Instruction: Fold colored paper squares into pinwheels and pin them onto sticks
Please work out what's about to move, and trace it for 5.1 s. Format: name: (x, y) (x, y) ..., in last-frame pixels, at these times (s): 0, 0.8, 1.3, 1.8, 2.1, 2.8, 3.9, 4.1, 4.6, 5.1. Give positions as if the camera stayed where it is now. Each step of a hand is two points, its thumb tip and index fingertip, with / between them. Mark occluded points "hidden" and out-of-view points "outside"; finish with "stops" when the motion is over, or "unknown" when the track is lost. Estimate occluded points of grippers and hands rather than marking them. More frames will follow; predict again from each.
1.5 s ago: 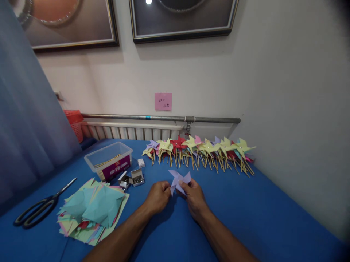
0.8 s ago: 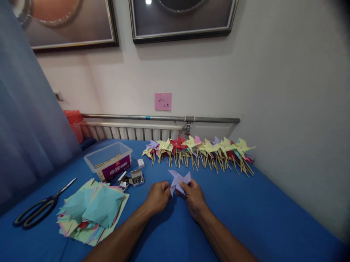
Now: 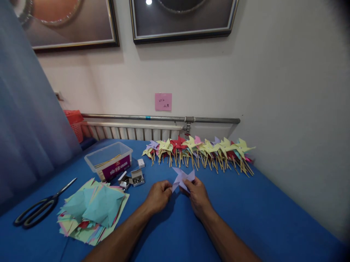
lavender paper pinwheel on a stick: (183, 179) (181, 181) (181, 181) (182, 180) (181, 179) (173, 173) stops
left hand: (171, 189)/(172, 192) (177, 198)/(172, 200) (178, 198)/(173, 200) (177, 197)/(173, 198) (177, 195)/(172, 198) (176, 188)/(170, 190) stops
right hand: (182, 177)/(183, 176) (181, 177)/(182, 175) (181, 177)/(182, 176) (181, 177)/(182, 175) (183, 175)/(183, 175) (181, 175)/(180, 180) (173, 185)/(170, 188) (172, 186)/(170, 188) (171, 190)/(170, 189) (170, 194)/(173, 199)

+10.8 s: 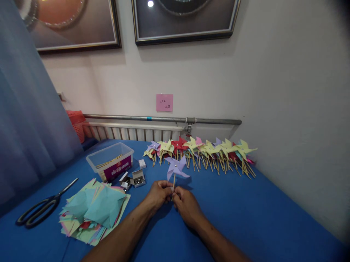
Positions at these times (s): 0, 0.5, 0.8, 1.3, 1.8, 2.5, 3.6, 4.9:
lavender paper pinwheel on a stick: (177, 168) (174, 167) (174, 167) (173, 167) (174, 167) (174, 168) (174, 167) (213, 147)
right hand: (174, 193)/(171, 199) (173, 192)/(171, 197) (173, 192)/(173, 197) (173, 193)/(174, 198) (172, 192)/(171, 197) (173, 193)/(172, 197) (174, 193)/(173, 197) (212, 163)/(210, 166)

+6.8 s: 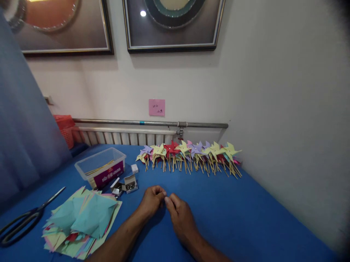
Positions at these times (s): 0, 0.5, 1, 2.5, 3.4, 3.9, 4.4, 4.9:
light blue paper square: hidden hidden hidden (96, 210) (157, 188) (175, 191) (174, 193) (174, 195)
left hand: (168, 192)/(164, 196) (165, 196)/(166, 201) (168, 198)/(166, 206) (98, 220)/(99, 217) (152, 179)/(149, 182) (166, 183)/(164, 187) (166, 183)/(164, 187) (169, 186)/(164, 188)
right hand: (166, 197)/(167, 209) (167, 196)/(171, 209) (169, 196)/(173, 207) (168, 195)/(173, 208) (171, 192)/(163, 190) (178, 185)/(175, 189) (173, 188)/(172, 188) (172, 190)/(171, 191)

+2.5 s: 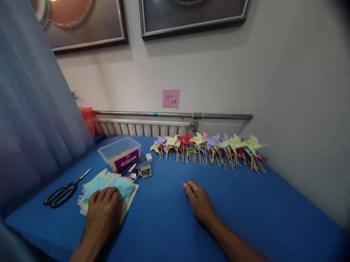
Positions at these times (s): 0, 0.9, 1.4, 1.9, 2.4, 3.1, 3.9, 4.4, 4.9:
light blue paper square: (118, 189) (174, 174) (190, 179) (190, 181) (189, 183) (191, 184) (190, 184) stops
left hand: (120, 197)/(121, 195) (169, 165)/(165, 168) (181, 171)/(179, 175) (181, 171)/(179, 176) (184, 175)/(179, 176) (184, 182)/(186, 183) (186, 179)/(182, 181) stops
right hand: (184, 183)/(188, 195) (187, 180)/(179, 177) (193, 174)/(190, 178) (189, 176)/(187, 177) (187, 178)/(187, 179) (190, 176)/(188, 180) (187, 181)/(186, 179) (186, 181)/(185, 179) (186, 180)/(184, 182)

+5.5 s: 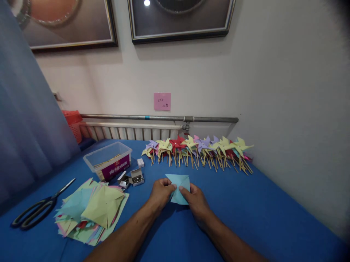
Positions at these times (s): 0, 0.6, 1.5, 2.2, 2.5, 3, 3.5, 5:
right hand: (178, 185)/(176, 183) (185, 179)/(184, 183) (181, 184)/(182, 181) (179, 185)/(181, 176) (179, 186)/(180, 178) (179, 188)/(180, 179) (179, 187)/(180, 180) (180, 183)/(180, 183)

